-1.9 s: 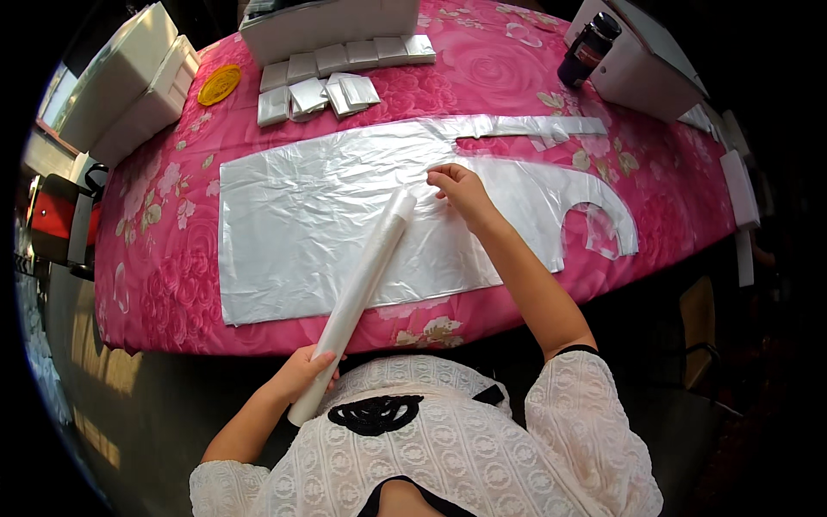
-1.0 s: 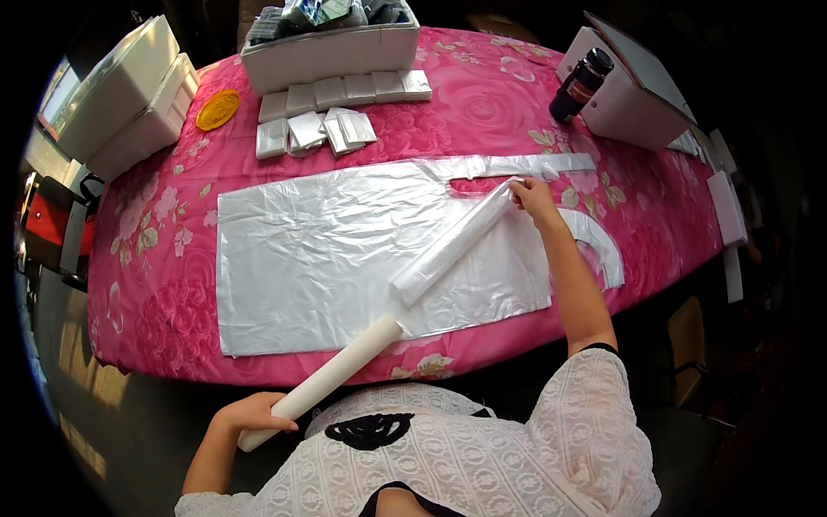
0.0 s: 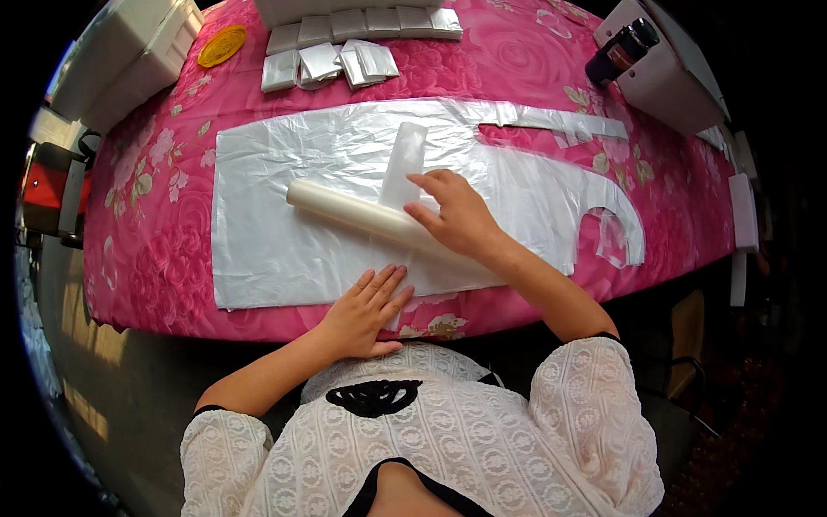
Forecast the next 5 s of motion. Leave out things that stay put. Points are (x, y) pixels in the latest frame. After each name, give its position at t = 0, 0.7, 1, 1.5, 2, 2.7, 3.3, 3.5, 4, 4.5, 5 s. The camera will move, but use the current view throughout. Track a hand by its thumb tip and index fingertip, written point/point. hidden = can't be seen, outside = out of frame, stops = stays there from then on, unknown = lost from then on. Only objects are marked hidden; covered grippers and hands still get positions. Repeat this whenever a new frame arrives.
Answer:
white plastic tube: (398, 227) (406, 260) (400, 155) stops
translucent plastic apron: (393, 233) (398, 235) (399, 238) (399, 248) (402, 256) (401, 226) (401, 217) (403, 234) (396, 242) (390, 232) (399, 228)
left hand: (403, 347)/(406, 287) (409, 332)/(427, 293) (406, 328)/(425, 298) (387, 341)/(406, 323) (387, 310)/(396, 271) (418, 297)/(400, 236) (385, 257)/(390, 250) (391, 292)/(394, 275) (379, 276)/(378, 243) (369, 237)/(362, 205) (428, 273)/(389, 198)
right hand: (419, 198)/(415, 172) (430, 263)/(404, 238) (419, 165)/(396, 141) (427, 298)/(392, 283) (425, 279)/(410, 264) (418, 243)/(426, 224) (430, 233)/(408, 215) (429, 251)/(408, 243) (419, 256)/(415, 251) (409, 230)/(419, 242) (413, 235)/(419, 244)

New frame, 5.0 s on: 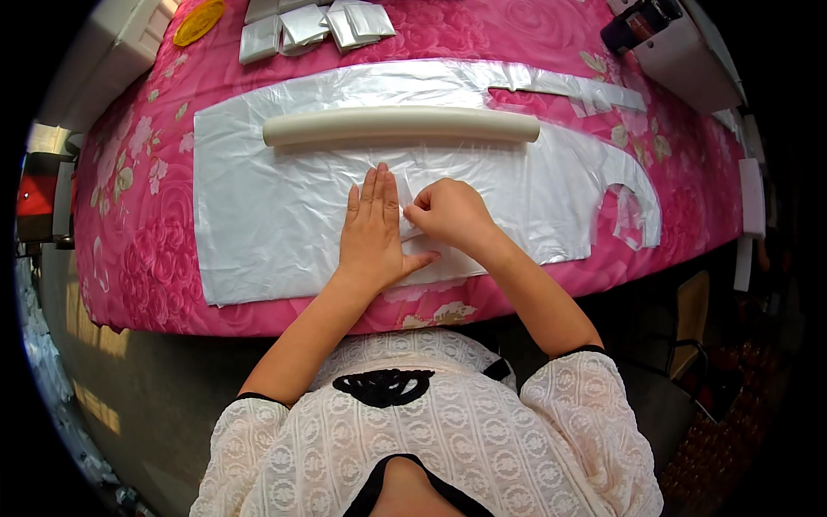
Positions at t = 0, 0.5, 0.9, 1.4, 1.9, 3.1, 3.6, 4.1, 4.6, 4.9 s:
white plastic tube: (402, 123) (402, 123) (402, 123) (402, 123) (402, 123) (402, 123) (402, 123) (402, 123) (404, 117) (455, 171)
translucent plastic apron: (401, 207) (389, 210) (332, 318) (334, 294) (382, 31) (387, 20) stops
left hand: (433, 253)/(388, 172) (384, 256)/(356, 208) (331, 339)/(344, 333) (328, 333)/(324, 313) (335, 329)/(341, 308) (373, 371)/(379, 352) (376, 373)/(383, 355) (378, 374)/(385, 357) (385, 356)/(392, 337) (382, 327)/(388, 306)
right hand: (416, 212)/(423, 222) (406, 219)/(406, 186) (305, 324)/(290, 270) (346, 277)/(346, 266) (394, 19)/(408, 20) unknown

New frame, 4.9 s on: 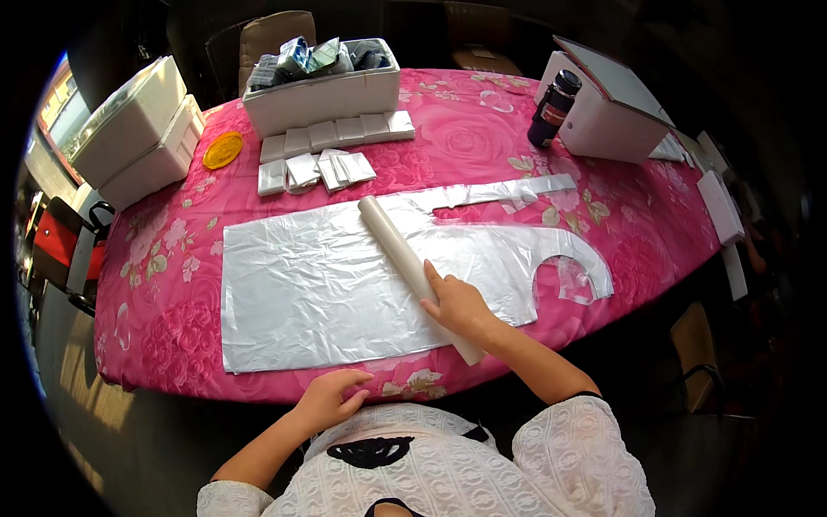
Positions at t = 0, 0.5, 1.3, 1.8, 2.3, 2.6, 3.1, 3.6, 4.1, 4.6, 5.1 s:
white plastic tube: (416, 275) (409, 291) (418, 285) (422, 288) (422, 284) (422, 284) (426, 286) (439, 289) stops
translucent plastic apron: (385, 280) (385, 280) (434, 282) (441, 280) (442, 273) (402, 290) (374, 290) (365, 289) (351, 282) stops
left hand: (366, 394)/(371, 378) (418, 327)/(411, 284) (430, 326)/(424, 285) (435, 325)/(429, 285) (406, 280)/(418, 282) (351, 306)/(354, 309) (265, 313)/(267, 309) (272, 287)/(277, 270) (425, 309)/(421, 275) (429, 316)/(419, 278) (432, 318)/(422, 279)
right hand: (423, 304)/(428, 263) (440, 284)/(445, 256) (559, 249)/(562, 246) (566, 234)/(569, 229) (416, 325)/(401, 300) (418, 357)/(417, 340) (435, 382)/(449, 380) (448, 383)/(462, 382) (447, 385)/(463, 386) (414, 252)/(439, 267) (450, 188)/(435, 201)

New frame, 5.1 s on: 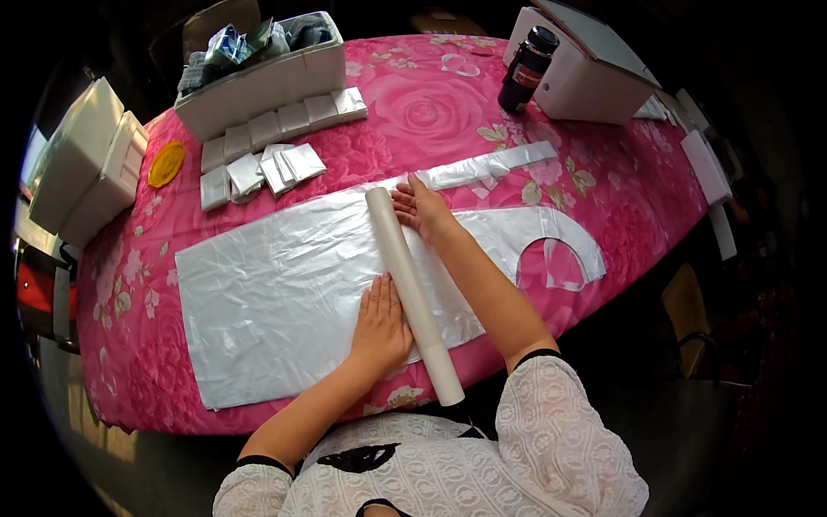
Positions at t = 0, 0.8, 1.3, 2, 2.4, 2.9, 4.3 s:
right hand: (413, 172)/(398, 188) (404, 189)/(411, 188) (382, 176)/(392, 187) (427, 148)/(419, 149) (509, 121)/(495, 116) (585, 86)/(577, 82) (279, 406)/(241, 398)

